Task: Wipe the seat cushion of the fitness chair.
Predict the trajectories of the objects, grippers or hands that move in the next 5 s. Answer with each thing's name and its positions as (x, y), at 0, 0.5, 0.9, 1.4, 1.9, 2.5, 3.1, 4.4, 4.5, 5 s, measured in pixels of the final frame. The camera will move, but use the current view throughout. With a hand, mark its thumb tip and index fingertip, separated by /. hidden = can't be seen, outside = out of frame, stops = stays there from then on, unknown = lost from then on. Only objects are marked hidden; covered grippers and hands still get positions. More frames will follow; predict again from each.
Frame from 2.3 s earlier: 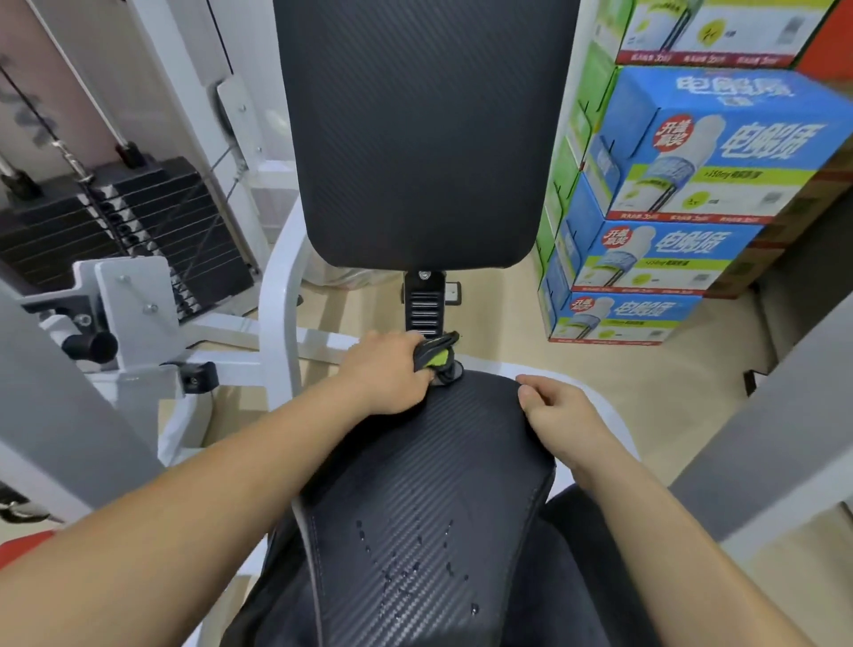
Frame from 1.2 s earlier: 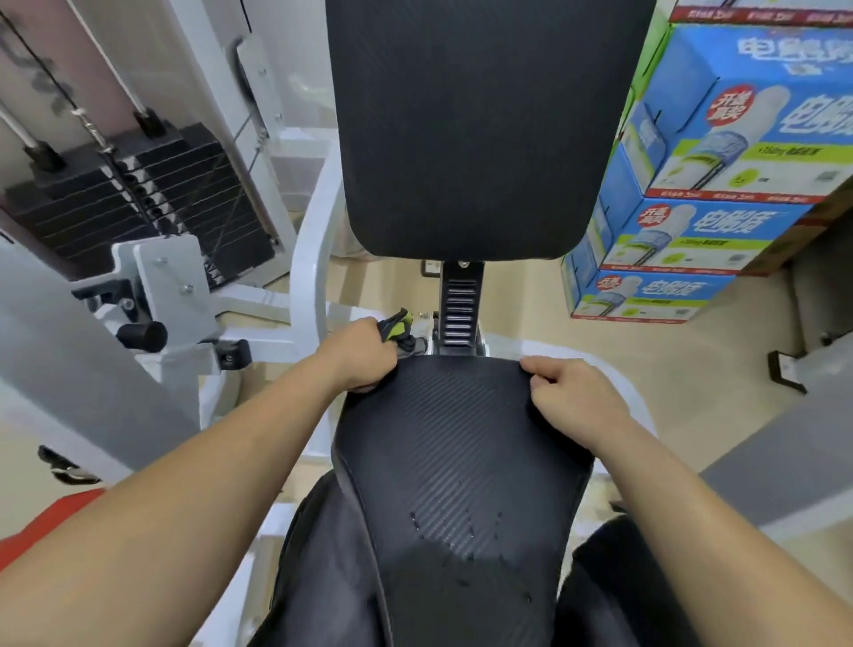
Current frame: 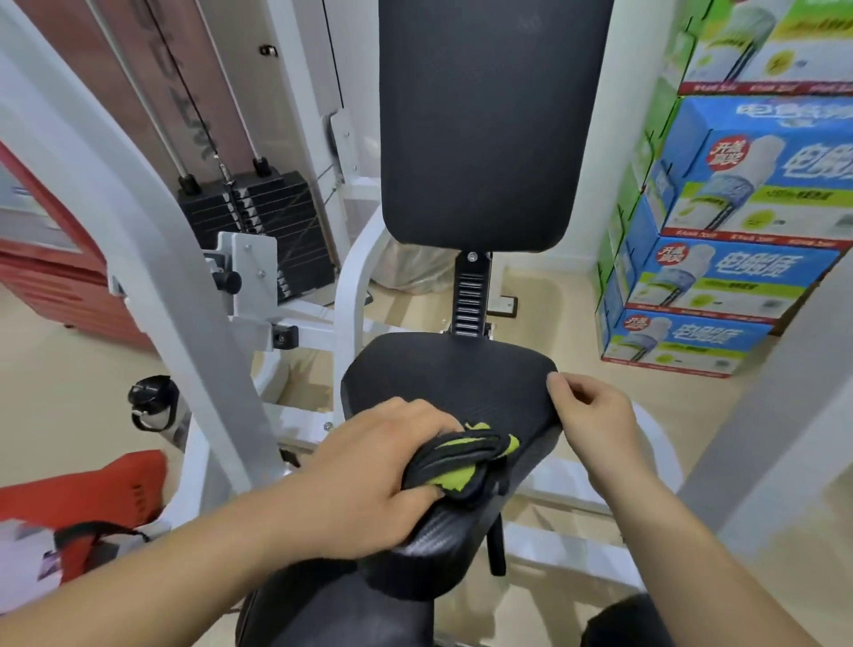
green and gray cleaning cloth: (460, 460) (556, 393) (609, 419) (524, 613) (382, 424) (341, 340) (435, 305) (481, 420) (466, 467) (281, 278)
left hand: (441, 483)/(467, 451) (533, 402)/(549, 377) (582, 412)/(584, 402) (480, 593)/(518, 562) (366, 454)/(380, 408) (344, 350)/(336, 347) (428, 318)/(422, 318) (471, 455)/(478, 414) (450, 511)/(462, 465) (330, 255)/(309, 279)
right hand: (556, 378)/(549, 400) (588, 414)/(562, 406) (640, 432)/(626, 416) (574, 401)/(558, 390) (449, 388)/(454, 397) (413, 353)/(440, 351) (511, 333)/(500, 331) (553, 389)/(549, 392) (541, 400)/(525, 407) (462, 95)/(460, 229)

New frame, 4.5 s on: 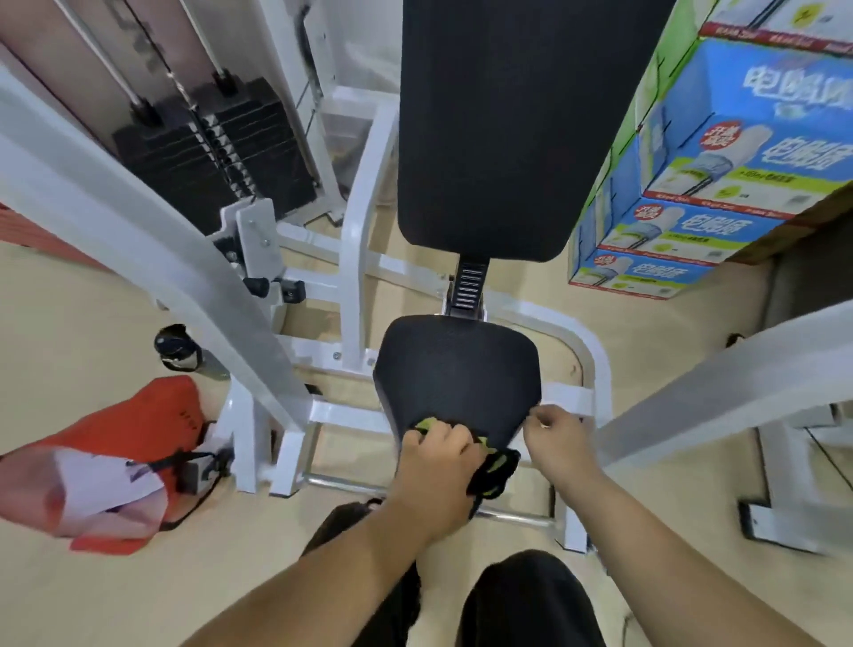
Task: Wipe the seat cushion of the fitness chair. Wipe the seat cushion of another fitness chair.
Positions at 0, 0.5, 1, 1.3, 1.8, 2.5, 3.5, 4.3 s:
green and gray cleaning cloth: (480, 462) (472, 575) hidden hidden hidden hidden hidden hidden
left hand: (472, 493)/(476, 457) (495, 577)/(477, 563) unknown
right hand: (532, 420)/(520, 422) (545, 481)/(534, 521) unknown

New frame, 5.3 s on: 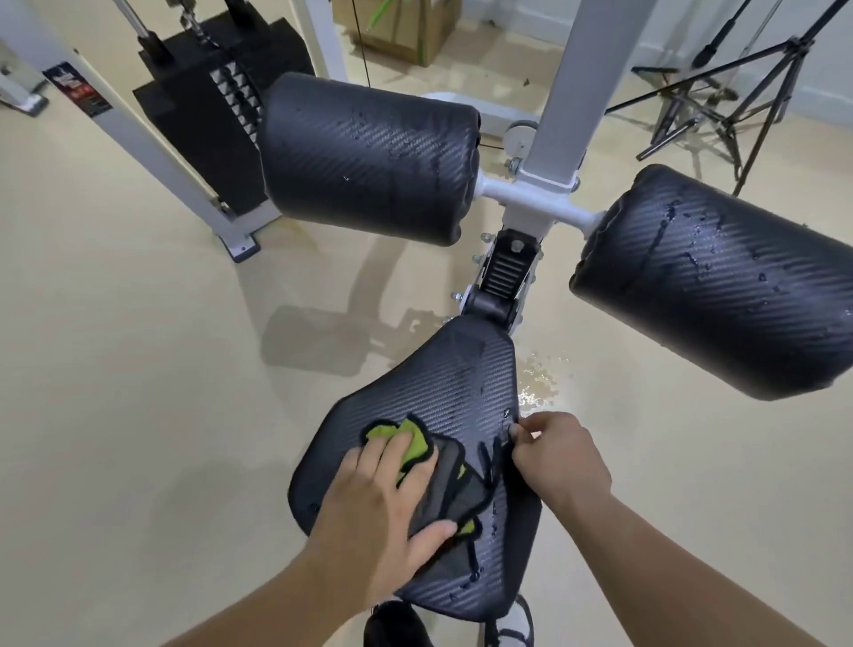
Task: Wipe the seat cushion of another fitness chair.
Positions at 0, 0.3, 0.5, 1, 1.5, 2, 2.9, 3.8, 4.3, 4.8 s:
green and gray cleaning cloth: (429, 480) (387, 415) (426, 458) (483, 337) (501, 369) (465, 575) (436, 347) (322, 428) (351, 384) (394, 570)
left hand: (441, 520)/(420, 464) (389, 427)/(369, 398) (454, 506)/(429, 444) (512, 362)/(501, 338) (509, 389)/(504, 353) outside/(477, 589) (438, 347)/(428, 314) (323, 443)/(311, 443) (344, 393)/(334, 391) (421, 586)/(393, 599)
right hand: (517, 427)/(514, 438) (514, 441)/(512, 444) (521, 446)/(523, 452) (512, 425)/(507, 437) (537, 502)/(512, 465) (541, 509)/(537, 488) (472, 425)/(498, 394) (466, 420)/(506, 405) (468, 413)/(509, 401) (534, 481)/(522, 512)

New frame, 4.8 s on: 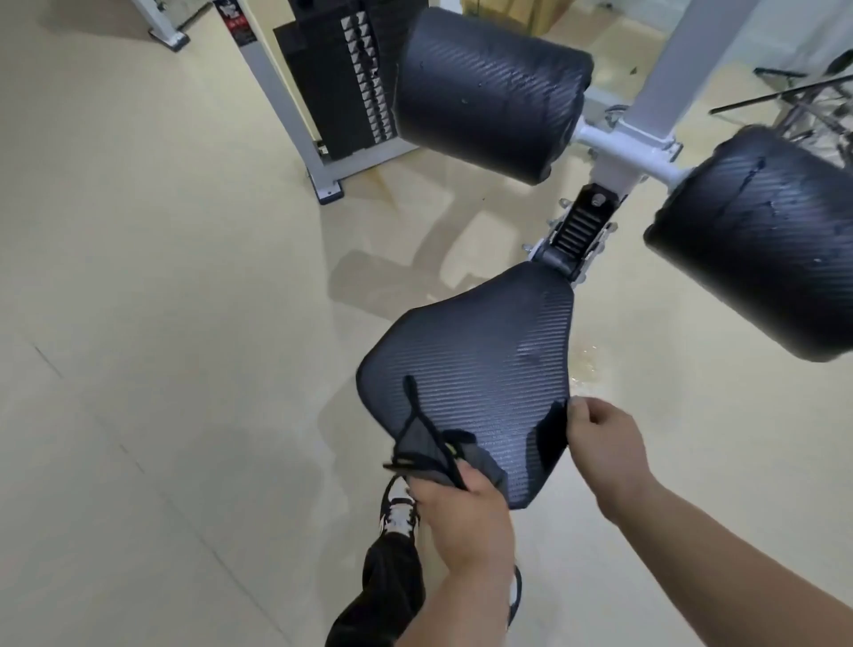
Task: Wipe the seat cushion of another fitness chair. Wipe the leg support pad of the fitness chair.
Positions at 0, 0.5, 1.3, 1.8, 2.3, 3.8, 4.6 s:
green and gray cleaning cloth: (437, 451) (629, 410) (570, 313) (571, 425) (569, 374) (389, 341) outside
left hand: (459, 465)/(431, 475) (639, 407)/(632, 409) (505, 399)/(537, 305) (508, 397)/(540, 300) (505, 397)/(539, 301) (367, 341)/(404, 290) outside
right hand: (577, 403)/(560, 426) (609, 404)/(571, 413) (574, 296)/(593, 295) (586, 398)/(577, 416) (580, 342)/(571, 349) (386, 330)/(398, 344) outside

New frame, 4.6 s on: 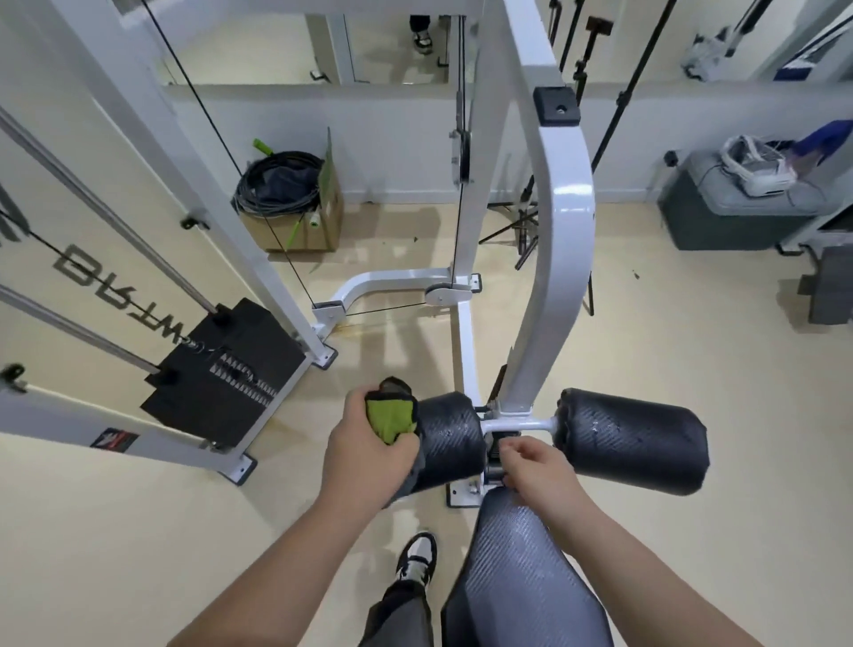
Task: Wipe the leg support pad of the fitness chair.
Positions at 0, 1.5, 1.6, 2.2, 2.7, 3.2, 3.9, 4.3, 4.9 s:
green and gray cleaning cloth: (393, 422) (485, 408) (448, 413) (464, 405) (472, 402) (394, 395) (441, 399) (389, 412) (413, 405)
left hand: (406, 435)/(387, 390) (476, 430)/(486, 384) (443, 437)/(444, 391) (457, 427)/(456, 385) (468, 424)/(462, 384) (405, 408)/(388, 395) (438, 418)/(433, 382) (388, 429)/(388, 393) (417, 417)/(405, 386)
right hand: (503, 449)/(491, 455) (495, 472)/(469, 446) (487, 474)/(471, 449) (494, 473)/(468, 449) (484, 440)/(468, 440) (471, 413)/(474, 432) (468, 429)/(469, 425) (473, 447)/(470, 436) (471, 437)/(468, 427)

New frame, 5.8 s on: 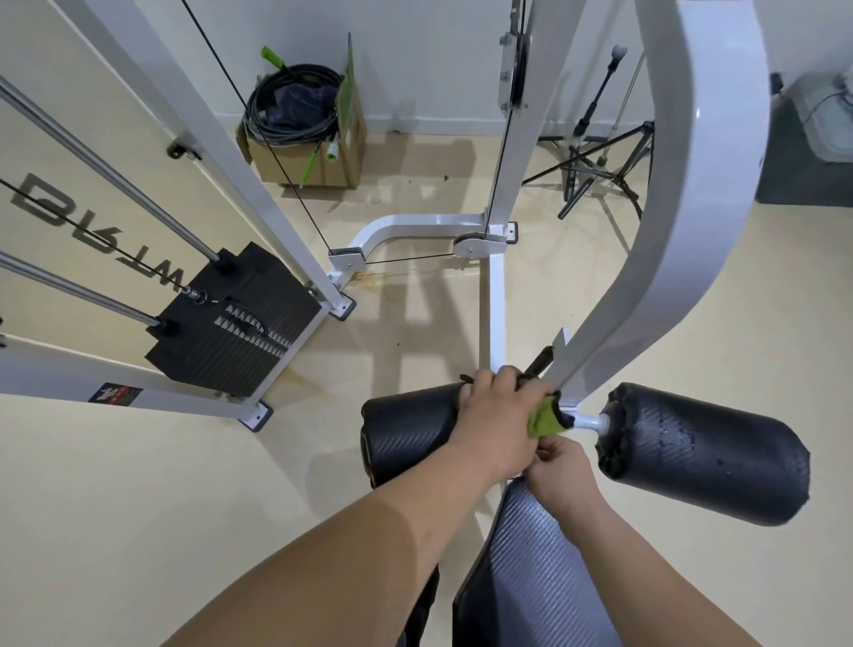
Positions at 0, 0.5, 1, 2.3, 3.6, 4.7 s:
green and gray cleaning cloth: (542, 412) (401, 425) (549, 428) (512, 442) (514, 462) (452, 413)
left hand: (527, 432)/(541, 385) (397, 449)/(396, 403) (527, 447)/(537, 400) (496, 456)/(518, 407) (487, 472)/(526, 433) (449, 439)/(460, 388)
right hand: (529, 464)/(516, 467) (498, 416)/(498, 415) (525, 465)/(524, 467) (515, 473)/(516, 471) (547, 512)/(506, 462) (513, 451)/(504, 415)

